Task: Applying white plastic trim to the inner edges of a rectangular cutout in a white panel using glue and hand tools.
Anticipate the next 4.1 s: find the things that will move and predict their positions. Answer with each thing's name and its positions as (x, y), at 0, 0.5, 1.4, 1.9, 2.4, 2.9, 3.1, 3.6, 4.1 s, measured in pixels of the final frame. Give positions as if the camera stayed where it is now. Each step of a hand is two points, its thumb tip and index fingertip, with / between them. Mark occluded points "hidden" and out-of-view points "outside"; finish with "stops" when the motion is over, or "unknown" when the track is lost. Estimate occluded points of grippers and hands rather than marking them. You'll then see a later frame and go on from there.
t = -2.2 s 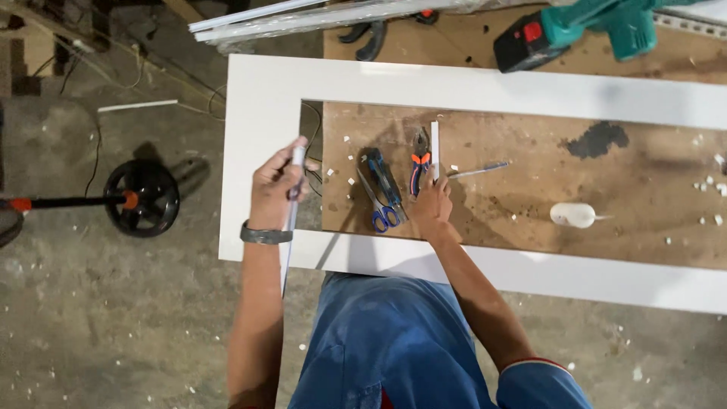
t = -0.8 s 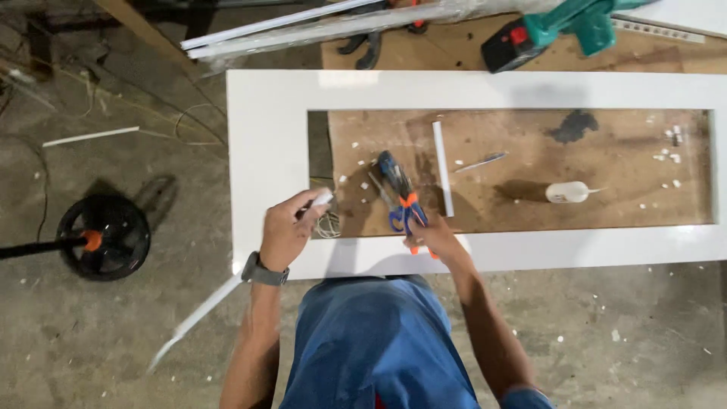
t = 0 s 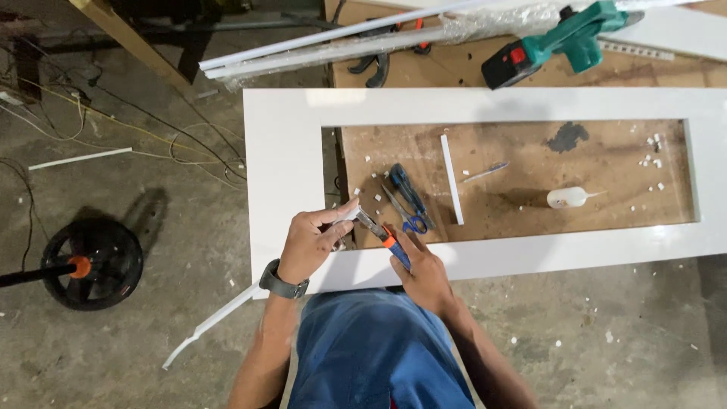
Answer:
long white plastic trim strip: (268, 279) (251, 274) (274, 280) (260, 270) (258, 266) (266, 269) (290, 288) (356, 298) (402, 282)
orange and blue pliers: (389, 241) (380, 233) (400, 210) (371, 230) (374, 226) (387, 237) (409, 228) (423, 222) (427, 224)
left hand: (350, 225)/(356, 201) (343, 214)/(350, 192) (333, 201)/(334, 177) (339, 203)/(344, 183) (341, 208)/(345, 187) (353, 213)/(360, 195) (368, 208)/(371, 191) (398, 199)/(397, 188) (401, 197)/(403, 186)
right hand: (393, 258)/(393, 225) (384, 251)/(394, 245) (390, 232)/(403, 216) (372, 250)/(385, 207) (376, 246)/(385, 217) (382, 258)/(393, 237) (407, 247)/(413, 219) (409, 238)/(415, 221) (402, 224)/(400, 217)

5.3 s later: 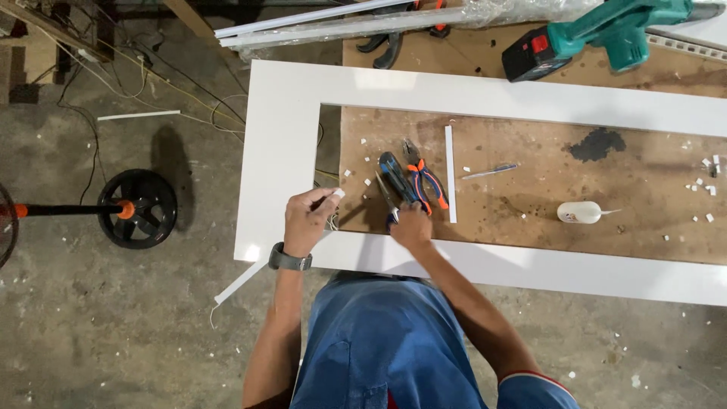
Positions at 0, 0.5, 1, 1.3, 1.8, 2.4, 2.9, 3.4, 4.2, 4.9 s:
long white plastic trim strip: (278, 248) (269, 226) (273, 197) (274, 203) (270, 205) (268, 206) (266, 203) (266, 202) (274, 204) (290, 252)
blue-handled scissors: (391, 208) (393, 218) (395, 226) (394, 221) (390, 220) (390, 219) (387, 218) (387, 218) (388, 223) (503, 194)
left hand: (337, 197)/(339, 192) (346, 189)/(349, 181) (371, 187)/(373, 178) (379, 192)/(380, 184) (379, 192)/(378, 182) (378, 190)/(375, 183) (374, 189)/(372, 185) (374, 187)/(370, 185) (377, 190)/(376, 187) (360, 176)/(362, 182)
right hand: (398, 224)/(408, 201) (405, 231)/(394, 226) (398, 253)/(385, 230) (382, 243)/(381, 223) (383, 236)/(377, 221) (378, 225)/(377, 223) (374, 225)/(376, 225) (373, 227)/(378, 230) (373, 227)/(382, 230) (484, 202)/(519, 202)

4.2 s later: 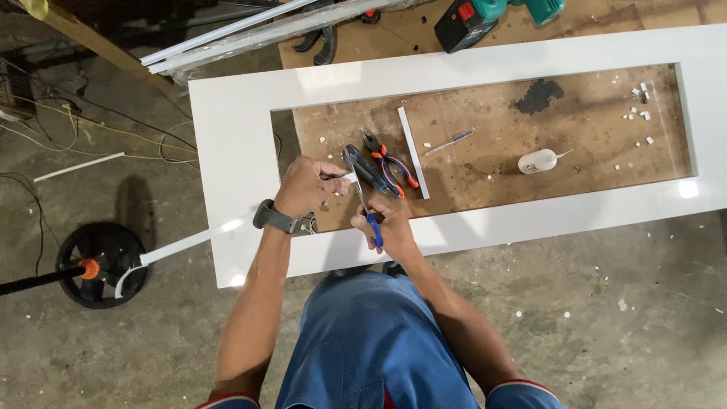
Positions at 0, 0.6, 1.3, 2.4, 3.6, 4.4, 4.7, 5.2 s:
long white plastic trim strip: (247, 219) (275, 263) (278, 243) (297, 188) (294, 181) (293, 181) stops
blue-handled scissors: (366, 210) (467, 161) stops
left hand: (348, 181)/(346, 179) (327, 171)/(330, 177) (246, 141)/(253, 134) (230, 151)/(195, 147) (229, 151)/(200, 148) (227, 149)/(201, 146) (227, 149)/(204, 146) (270, 186)/(266, 182)
right hand: (352, 218)/(361, 219) (452, 173)/(483, 166) (298, 256)/(293, 222) (294, 175)/(291, 162) (293, 166)/(291, 157) (280, 145)/(284, 122) stops

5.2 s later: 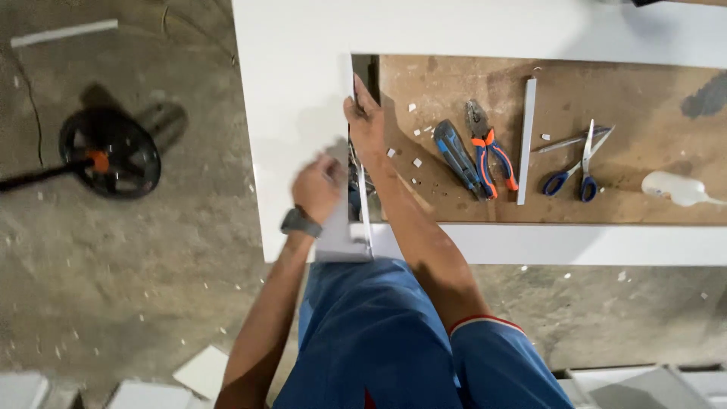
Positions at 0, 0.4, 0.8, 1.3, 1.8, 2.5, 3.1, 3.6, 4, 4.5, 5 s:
long white plastic trim strip: (359, 165) (353, 165) (352, 156) (350, 156) (356, 155) (350, 154) (348, 153) (353, 154) (353, 155) (354, 156) (373, 230)
blue-handled scissors: (580, 166) (580, 166) (580, 166) (580, 166) (580, 166) (579, 169) (568, 190) (556, 186) stops
left hand: (338, 166)/(332, 159) (362, 181)/(347, 183) (360, 182)/(349, 182) (357, 181)/(345, 184) (358, 182)/(347, 180) (358, 182)/(346, 183) (357, 184)/(346, 185) (363, 192)/(343, 180) (358, 200)/(352, 197) (340, 231)/(359, 220) (404, 281)/(411, 278)
right hand: (347, 100)/(356, 74) (339, 94)/(351, 71) (390, 203)/(386, 185) (561, 189)/(563, 184) (526, 206)/(540, 190) (558, 188)/(584, 177) (562, 195)/(558, 190) (524, 201)/(536, 197) (365, 251)/(371, 230) (354, 234)/(367, 224) (422, 304)/(426, 293)

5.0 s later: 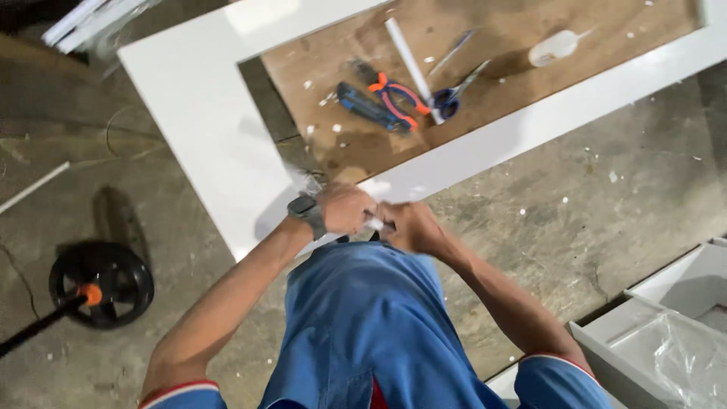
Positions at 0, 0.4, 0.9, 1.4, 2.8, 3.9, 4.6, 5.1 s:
long white plastic trim strip: (312, 187) (316, 233) (332, 240) (342, 248) (270, 266) (280, 274) (272, 281) (278, 275)
orange and blue pliers: (386, 91) (386, 91) (386, 91) (385, 88) (365, 212) (368, 227) (370, 232) (378, 231)
left hand: (363, 221)/(369, 217) (389, 216)/(398, 206) (348, 191)/(351, 184) (325, 176)/(325, 168) (282, 189)/(275, 151) (288, 189)/(291, 160) (296, 199)/(293, 167) (294, 194)/(293, 161)
right hand: (386, 230)/(385, 219) (416, 212)/(403, 197) (411, 123)/(409, 112) (383, 123)/(389, 92) (431, 243)/(389, 243) (423, 263)/(394, 254) (422, 275)/(406, 259) (443, 275)/(409, 270)

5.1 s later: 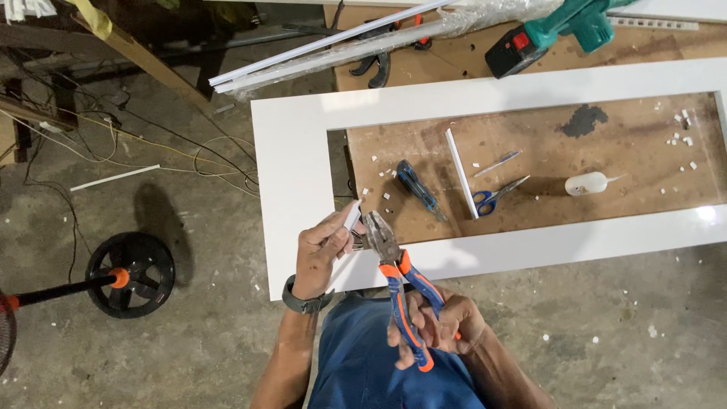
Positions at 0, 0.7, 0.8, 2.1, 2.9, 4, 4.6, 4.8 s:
long white plastic trim strip: (314, 290) (294, 271) (294, 273) (287, 283) (272, 288) (306, 265) stops
orange and blue pliers: (403, 282) (401, 249) (402, 249) (392, 260) (379, 262) (419, 214) (389, 237) (399, 230)
left hand: (347, 230)/(355, 206) (347, 230)/(357, 204) (347, 230)/(357, 204) (346, 235)/(355, 212) (335, 235)/(345, 213) (342, 216)/(341, 205) (353, 224)/(354, 205) (347, 220)/(351, 204)
right hand: (449, 336)/(421, 321) (430, 293)/(415, 272) (429, 293)/(416, 275) (416, 309)/(395, 291) (400, 304)/(384, 291) (418, 257)/(411, 241) (413, 279)/(389, 250) (419, 273)/(399, 243)

